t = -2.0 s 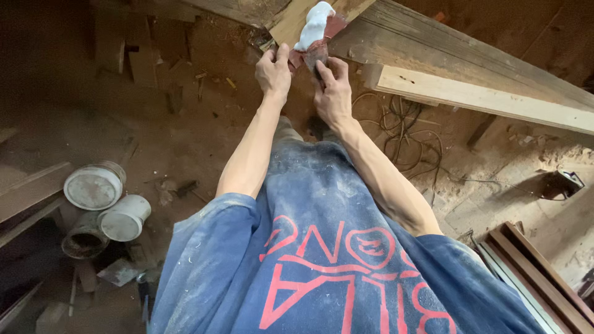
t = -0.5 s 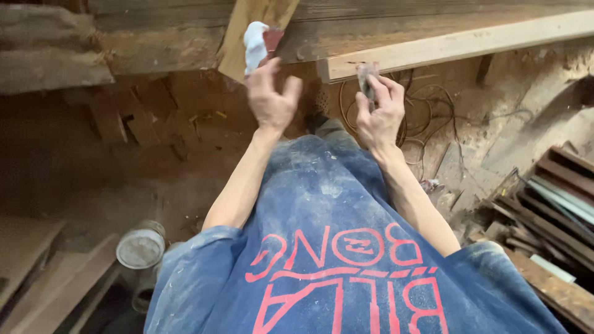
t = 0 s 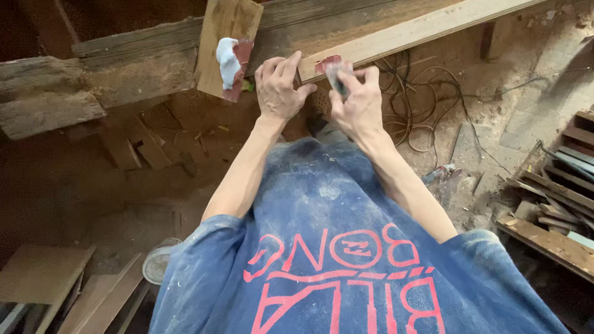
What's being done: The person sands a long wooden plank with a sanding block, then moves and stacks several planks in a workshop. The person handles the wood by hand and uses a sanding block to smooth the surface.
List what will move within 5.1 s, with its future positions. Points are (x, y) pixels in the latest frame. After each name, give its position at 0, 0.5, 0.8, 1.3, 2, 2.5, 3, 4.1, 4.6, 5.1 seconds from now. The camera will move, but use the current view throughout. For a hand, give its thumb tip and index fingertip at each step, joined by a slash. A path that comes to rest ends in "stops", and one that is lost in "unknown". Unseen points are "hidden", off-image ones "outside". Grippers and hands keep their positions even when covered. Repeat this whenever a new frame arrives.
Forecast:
metal putty knife: (338, 80) (322, 81) (326, 78) (336, 69) (566, 14) (546, 12) (548, 6) outside outside outside
left hand: (312, 90)/(297, 54) (310, 86)/(300, 57) (309, 89)/(299, 57) (312, 91)/(301, 57) (429, 57)/(431, 1) (477, 29)/outside (476, 29)/outside (571, 9)/outside outside outside
right hand: (336, 93)/(339, 75) (321, 92)/(325, 75) (324, 94)/(328, 74) (332, 91)/(319, 70) (557, 22)/(574, 6) (540, 19)/(548, 11) (545, 10)/(548, 2) outside outside outside

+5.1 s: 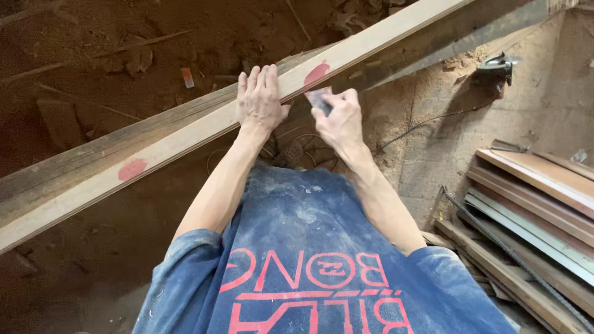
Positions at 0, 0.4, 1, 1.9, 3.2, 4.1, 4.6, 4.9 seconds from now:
metal putty knife: (320, 101) (313, 85) (304, 82) (471, 37) outside outside outside outside
left hand: (287, 107)/(270, 64) (287, 106)/(271, 64) (287, 104)/(272, 64) (361, 72)/(353, 21) (429, 30)/outside (422, 34)/outside (426, 28)/outside (434, 29)/outside
right hand: (315, 110)/(324, 96) (310, 93)/(319, 78) (310, 97)/(299, 77) (465, 46)/(470, 24) (519, 7)/outside outside outside outside

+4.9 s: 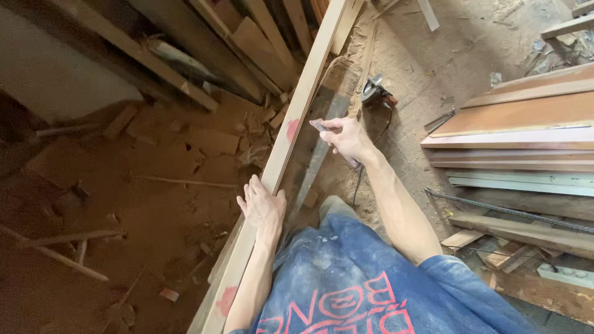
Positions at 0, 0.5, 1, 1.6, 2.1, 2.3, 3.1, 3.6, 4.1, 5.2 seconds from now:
metal putty knife: (323, 127) (367, 41) outside (355, 3) outside outside outside (331, 89) (305, 142) (305, 180)
left hand: (282, 193)/(253, 175) (325, 106)/(295, 84) (328, 65)/(305, 43) (328, 67)/(306, 44) (327, 65)/(306, 42) (328, 66)/(306, 42) (323, 72)/(306, 44) (287, 91)/(274, 93) (252, 166)/(242, 168) (287, 225)/(278, 227)
right hand: (323, 136)/(321, 124) (367, 48)/(364, 36) outside (358, 5)/outside outside outside outside (338, 95)/(326, 87) (311, 151)/(300, 136) (315, 177)/(302, 180)

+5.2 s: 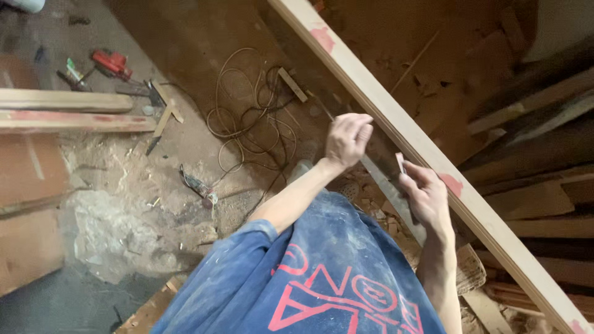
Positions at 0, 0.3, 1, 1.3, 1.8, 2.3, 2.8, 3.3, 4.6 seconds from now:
metal putty knife: (402, 167) (336, 93) (312, 46) (289, 44) (238, 28) outside outside outside outside
left hand: (368, 127)/(369, 118) (303, 81)/(306, 66) (271, 23)/outside (270, 28)/outside (219, 35)/(219, 32) (178, 31)/(175, 37) outside outside outside
right hand: (402, 177)/(401, 165) (334, 106)/(342, 93) (303, 48)/(321, 41) (281, 44)/(293, 45) (234, 36)/(245, 34) outside outside outside outside

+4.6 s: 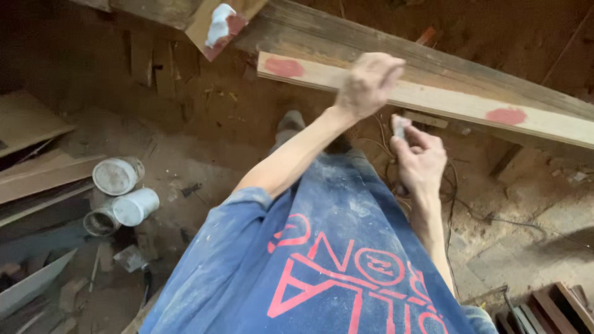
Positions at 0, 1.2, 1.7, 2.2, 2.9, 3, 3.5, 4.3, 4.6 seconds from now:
metal putty knife: (400, 130) (266, 84) (266, 70) (327, 109) (343, 142) (344, 144) (340, 149) (328, 156) (331, 149)
long pale wooden plank: (441, 102) (441, 102) (441, 102) (402, 90) (390, 102) (392, 102) (421, 101) (431, 104) (398, 89)
left hand: (400, 72)/(400, 62) (263, 76)/(263, 44) (266, 79)/(262, 46) (276, 86)/(272, 48) (273, 93)/(269, 73) (273, 97)/(269, 72) (273, 97)/(269, 65) (274, 77)/(271, 70) (275, 67)/(277, 61)
right hand: (395, 137)/(408, 124) (257, 89)/(273, 78) (258, 90)/(260, 70) (317, 124)/(335, 107) (331, 146)/(350, 140) (330, 148)/(350, 142) (327, 153)/(346, 147) (314, 161)/(333, 158) (319, 153)/(338, 151)

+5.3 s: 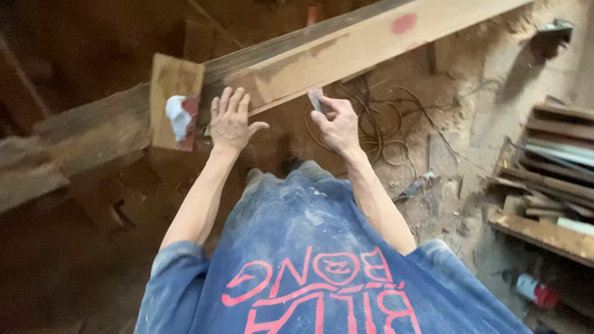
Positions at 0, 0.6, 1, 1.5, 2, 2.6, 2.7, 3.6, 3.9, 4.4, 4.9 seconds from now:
metal putty knife: (317, 101) (407, 28) (417, 22) (340, 93) (234, 140) (177, 196) (168, 223) outside outside outside outside
long pale wooden plank: (362, 46) (385, 36) (385, 36) (385, 36) (385, 36) (385, 36) (385, 36) hidden hidden hidden hidden
small wooden board with putty: (176, 102) (176, 102) (176, 102) (176, 102) (190, 114) (144, 199) (147, 224) outside outside outside outside
left hand: (267, 129)/(246, 95) (336, 105)/(316, 79) (334, 100)/(317, 80) (245, 116)/(242, 120) (177, 149)/(184, 143) (180, 219)/(170, 216) (183, 240)/(175, 235) outside outside outside outside
right hand: (315, 113)/(322, 97) (405, 41)/(410, 25) (418, 23)/(410, 27) (339, 92)/(333, 87) (244, 151)/(239, 137) (194, 202)/(173, 193) (186, 223)/(163, 219) outside outside outside outside

